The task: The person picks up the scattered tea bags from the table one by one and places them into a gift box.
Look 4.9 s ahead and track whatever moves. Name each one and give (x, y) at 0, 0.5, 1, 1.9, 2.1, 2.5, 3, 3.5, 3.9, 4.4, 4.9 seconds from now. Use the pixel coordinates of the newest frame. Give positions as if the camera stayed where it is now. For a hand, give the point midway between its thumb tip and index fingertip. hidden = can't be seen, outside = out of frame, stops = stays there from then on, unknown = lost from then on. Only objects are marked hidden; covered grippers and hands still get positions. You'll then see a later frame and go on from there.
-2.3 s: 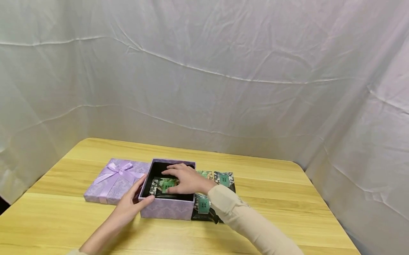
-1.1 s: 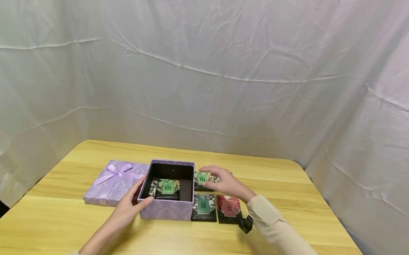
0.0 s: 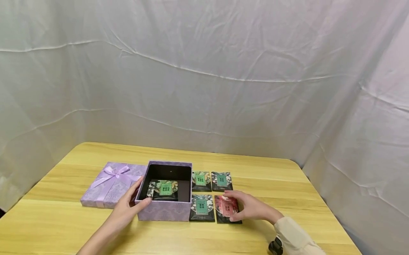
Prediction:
black tea bag with red label: (227, 209) (227, 209) (227, 209) (228, 199) (226, 196) (224, 191) (219, 185) (214, 180) (209, 176) (200, 172) (189, 171)
right hand: (227, 206) (228, 211) (229, 209) (229, 200) (228, 197) (225, 192) (221, 186) (215, 181) (210, 177) (202, 173) (189, 171)

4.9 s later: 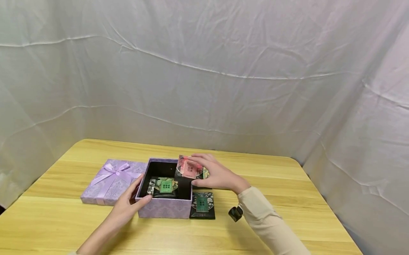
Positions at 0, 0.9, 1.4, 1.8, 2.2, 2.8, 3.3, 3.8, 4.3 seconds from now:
black tea bag with red label: (190, 169) (171, 167) (166, 171) (165, 174) (165, 177) (165, 180) (170, 186) (177, 189) (177, 189)
right hand: (190, 169) (171, 167) (166, 170) (165, 173) (165, 177) (165, 181) (166, 183) (167, 175) (181, 167)

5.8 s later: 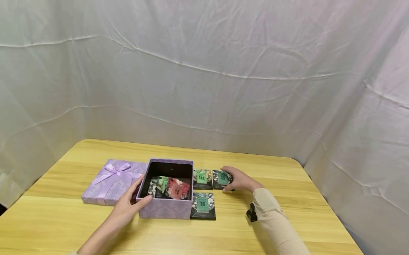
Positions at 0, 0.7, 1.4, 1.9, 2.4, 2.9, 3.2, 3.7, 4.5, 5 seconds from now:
black tea bag with teal label: (222, 180) (224, 180) (227, 180) (225, 180) (217, 181) (210, 181) (205, 178) (193, 173) (176, 171) (168, 172)
right hand: (223, 179) (225, 180) (227, 179) (224, 181) (216, 182) (210, 182) (206, 180) (194, 174) (176, 171) (169, 172)

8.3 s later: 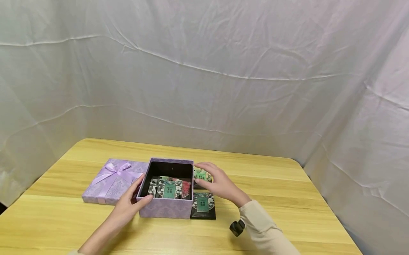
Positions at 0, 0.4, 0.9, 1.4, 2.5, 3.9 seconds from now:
black tea bag with teal label: (203, 205) (203, 205) (203, 205) (203, 206) (206, 202) (210, 188)
right hand: (196, 172) (204, 183) (205, 200) (206, 206) (208, 204) (212, 190)

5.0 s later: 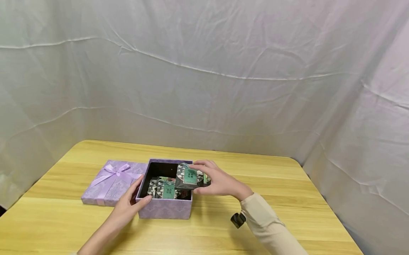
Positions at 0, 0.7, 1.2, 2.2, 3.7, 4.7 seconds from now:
black tea bag with teal label: (190, 176) (174, 171) (167, 175) (164, 181) (167, 189) (167, 189)
right hand: (192, 178) (176, 172) (168, 176) (166, 181) (172, 171) (199, 168)

